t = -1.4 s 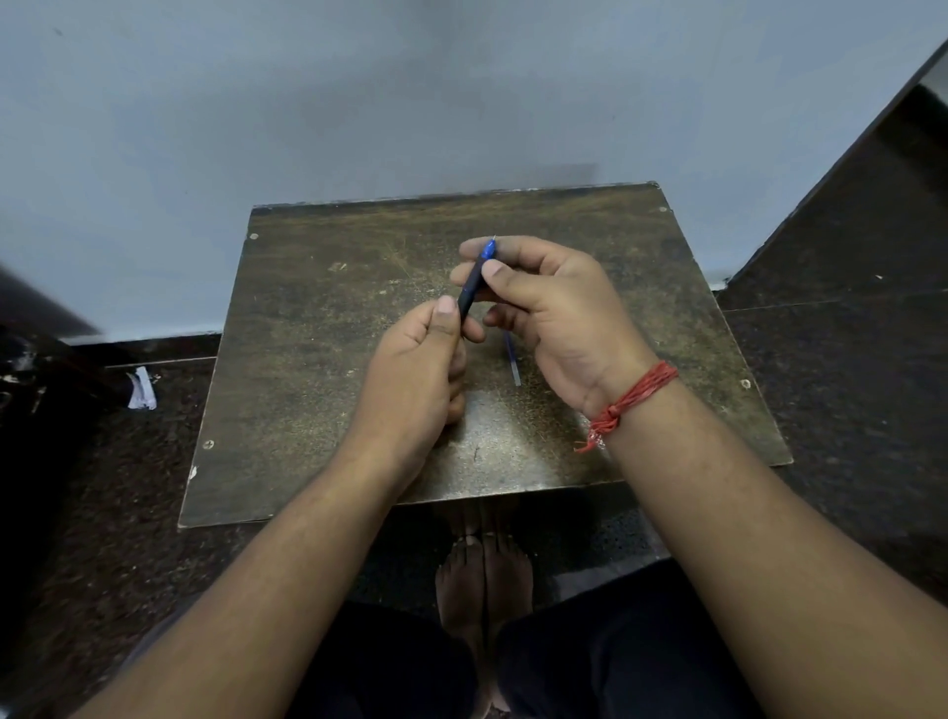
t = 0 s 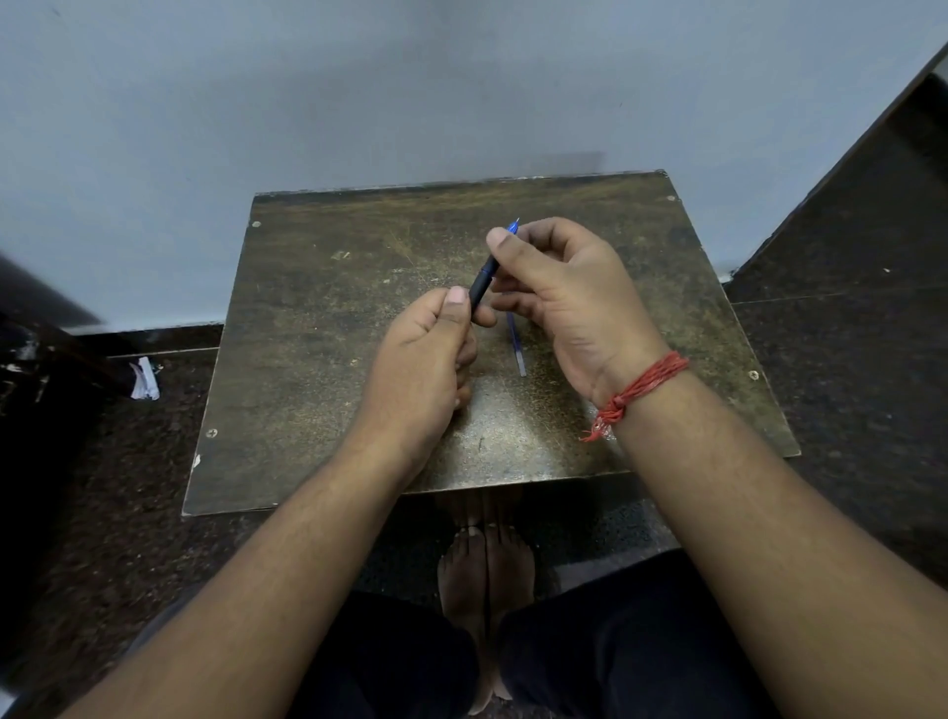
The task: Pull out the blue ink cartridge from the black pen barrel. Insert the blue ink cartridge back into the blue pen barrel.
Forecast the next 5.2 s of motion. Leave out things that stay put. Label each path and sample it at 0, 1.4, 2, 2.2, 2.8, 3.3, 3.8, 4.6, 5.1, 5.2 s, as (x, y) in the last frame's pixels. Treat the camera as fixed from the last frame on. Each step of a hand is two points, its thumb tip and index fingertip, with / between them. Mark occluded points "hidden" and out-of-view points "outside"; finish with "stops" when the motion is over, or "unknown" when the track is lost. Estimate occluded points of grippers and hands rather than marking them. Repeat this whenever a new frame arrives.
blue-tipped pen grip section: (499, 252) (503, 249) (505, 248) (507, 251) (524, 235) (624, 191) (575, 258) (550, 365) stops
blue ink cartridge: hidden hidden hidden hidden (498, 271) (512, 250) (507, 245) (502, 244) (520, 249) (525, 247)
right hand: (493, 244)/(503, 251) (508, 252)/(496, 235) (518, 249)/(502, 234) (499, 237)/(507, 244) (523, 226)/(517, 224) (626, 182)/(627, 179) (568, 254)/(573, 248) (537, 267)/(550, 273) (493, 266)/(500, 287) (508, 252)/(512, 274)

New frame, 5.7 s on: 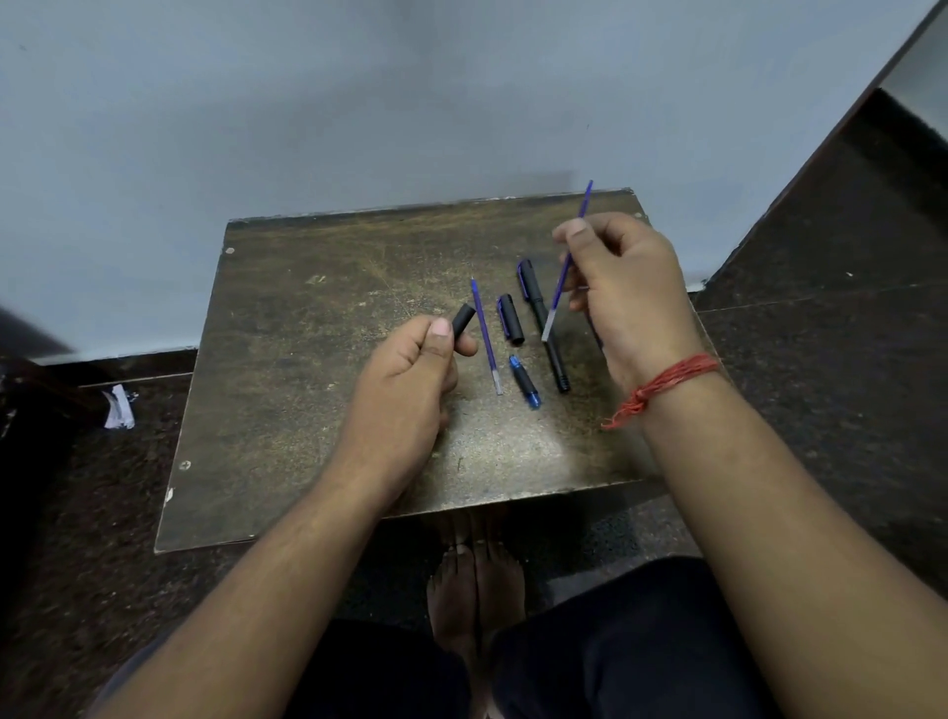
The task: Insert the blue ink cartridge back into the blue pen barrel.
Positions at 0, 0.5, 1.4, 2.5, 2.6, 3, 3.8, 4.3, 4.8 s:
black pen barrel: (461, 320) (468, 325) (466, 324) (424, 299) (421, 298) (395, 292) (436, 306) stops
blue ink cartridge: (567, 262) (604, 279) hidden (605, 319) stops
blue ink cartridge: (486, 335) (486, 335) (486, 335) (440, 314) (438, 314) (430, 296) (522, 253) (516, 245) (470, 252)
left hand: (442, 320)/(477, 352) (448, 322)/(483, 356) (445, 322)/(480, 355) (405, 303)/(447, 331) (400, 300)/(442, 328) (376, 297)/(425, 314) (428, 312)/(436, 328) (440, 323)/(439, 336) (429, 312)/(443, 335)
right hand: (576, 226)/(557, 236) (606, 268)/(607, 276) (578, 250)/(573, 258) (465, 326)/(468, 337) (447, 327)/(465, 337) (443, 311)/(457, 323) (512, 262)/(522, 254) (501, 260)/(510, 253) (486, 239)/(486, 255)

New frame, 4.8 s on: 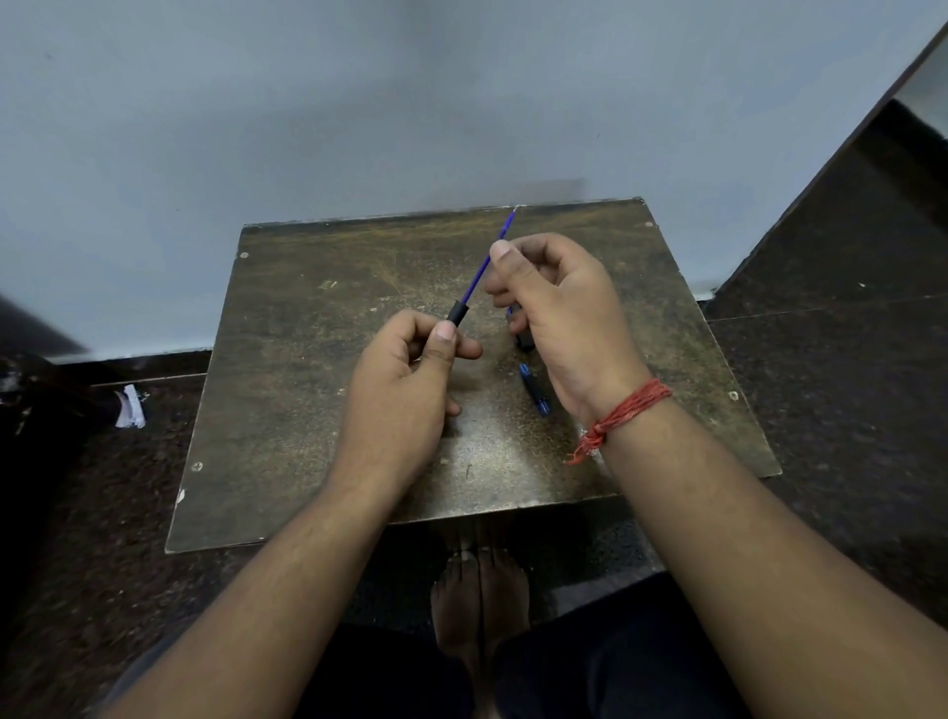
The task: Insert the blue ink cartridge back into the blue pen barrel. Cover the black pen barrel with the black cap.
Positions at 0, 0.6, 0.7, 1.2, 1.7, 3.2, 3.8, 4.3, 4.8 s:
black pen barrel: (453, 317) (457, 320) (456, 319) (449, 318) (449, 317) (469, 330) (476, 330) (462, 325) (462, 328)
blue-tipped pen grip section: (533, 388) (533, 388) (533, 388) (533, 388) hidden (525, 253) (518, 251) (484, 286) (484, 293)
blue ink cartridge: (486, 262) (478, 293) (475, 289) (473, 282) (471, 280) (494, 299) (495, 297) hidden hidden
left hand: (441, 320)/(454, 342) (445, 323)/(459, 344) (443, 322)/(459, 343) (435, 323)/(450, 345) (433, 323)/(449, 345) (455, 332)/(473, 358) (463, 333)/(474, 358) (451, 330)/(471, 351) (452, 331)/(468, 351)
right hand: (498, 247)/(498, 263) (493, 259)/(490, 274) (492, 256)/(490, 274) (535, 323)/(555, 334) (486, 349)/(511, 351) (541, 257)/(526, 257) (516, 249)/(532, 255) (485, 290)/(484, 264) (485, 307)/(478, 279)

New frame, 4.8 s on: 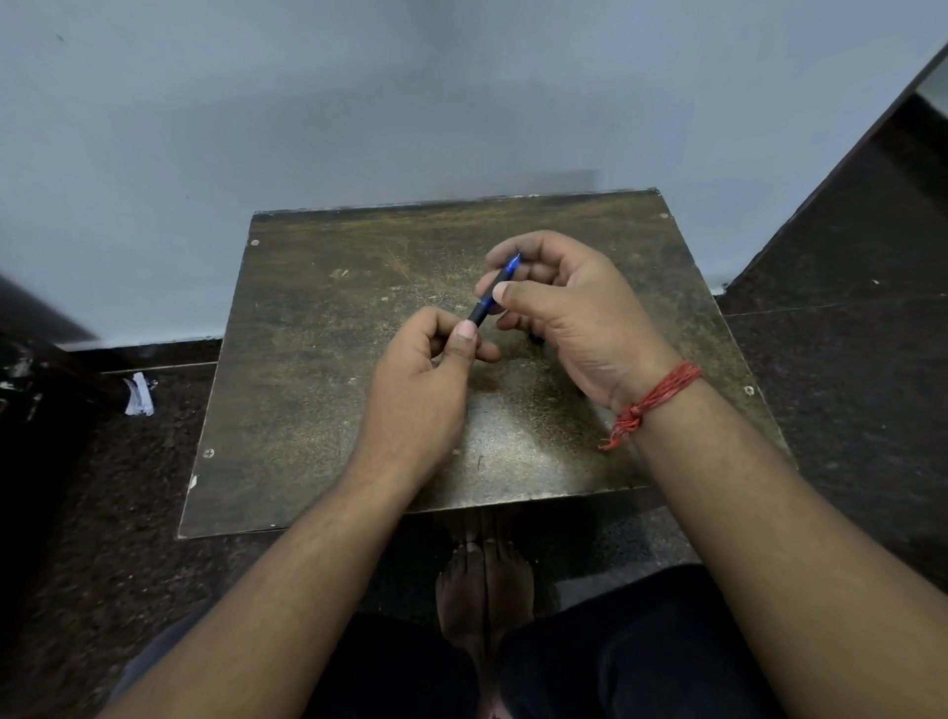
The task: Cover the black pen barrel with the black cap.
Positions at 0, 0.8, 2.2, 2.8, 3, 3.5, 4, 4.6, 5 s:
black pen barrel: (476, 317) (474, 312) (481, 313) (477, 311) (476, 310) (477, 311) (475, 312) (447, 307) (447, 304)
blue-tipped pen grip section: (499, 282) (496, 276) (505, 275) (501, 272) (500, 272) (501, 274) (502, 278) (465, 271) (464, 269)
black pen cap: (535, 338) (535, 338) (535, 338) (535, 338) (535, 338) (535, 338) (535, 338) (535, 338) (498, 309)
left hand: (465, 321)/(481, 341) (463, 317)/(481, 339) (471, 312)/(493, 336) (466, 314)/(484, 338) (466, 313)/(484, 337) (466, 311)/(485, 334) (469, 320)/(478, 336) (443, 304)/(456, 323) (439, 306)/(450, 330)
right hand: (499, 297)/(492, 268) (499, 272)/(492, 263) (488, 261)/(500, 261) (490, 259)/(503, 253) (496, 272)/(504, 243) (498, 273)/(492, 263) (493, 270)/(500, 271) (531, 287)/(538, 284) (494, 316)/(496, 285)

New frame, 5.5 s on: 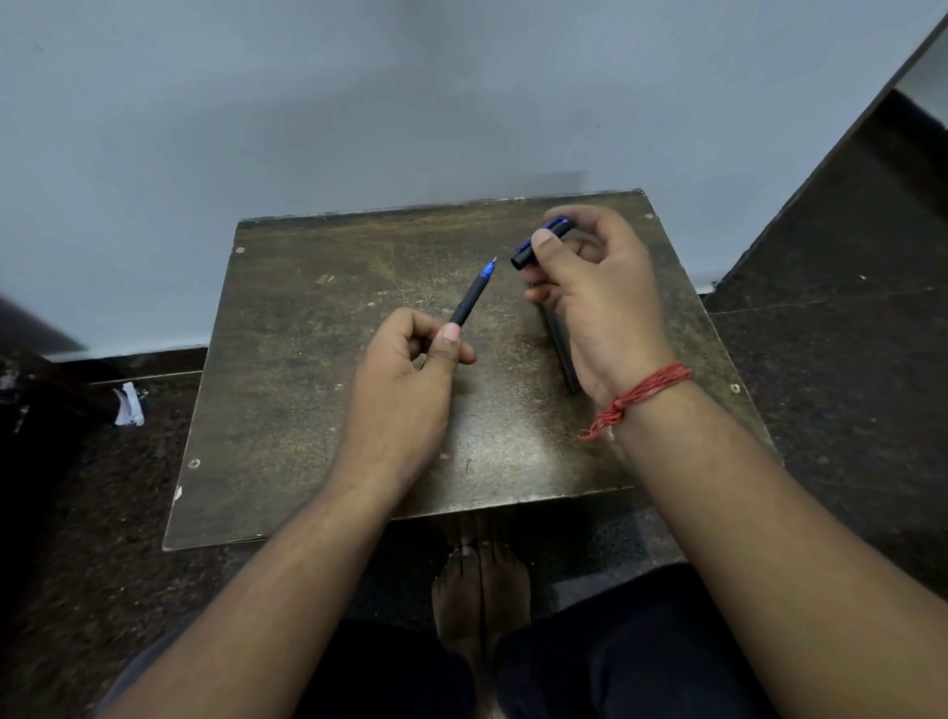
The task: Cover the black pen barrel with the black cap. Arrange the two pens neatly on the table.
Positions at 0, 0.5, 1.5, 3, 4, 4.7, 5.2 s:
black pen barrel: (456, 320) (465, 321) (445, 326) (501, 338) (443, 372) stops
blue ink cartridge: (615, 321) (615, 321) (615, 321) (615, 321) (609, 296) (517, 300) (508, 297)
black pen cap: (542, 242) (502, 262) (473, 269) (487, 300) (429, 304) stops
capped black pen: (560, 345) (560, 345) (560, 345) (507, 302) (453, 344) stops
blue ink cartridge: (598, 314) (598, 314) (598, 314) (598, 314) (594, 292) (510, 303) (502, 303)
left hand: (448, 319)/(462, 338) (455, 325)/(464, 346) (451, 325)/(451, 343) (416, 319)/(363, 259) (411, 326)/(360, 268) (412, 324)/(360, 267) (417, 327)/(368, 268)
right hand: (540, 241)/(546, 223) (500, 263)/(502, 243) (450, 298)/(460, 302) (508, 347)/(520, 308) (600, 299)/(623, 289) (534, 328)/(525, 304) (521, 333)/(514, 303)

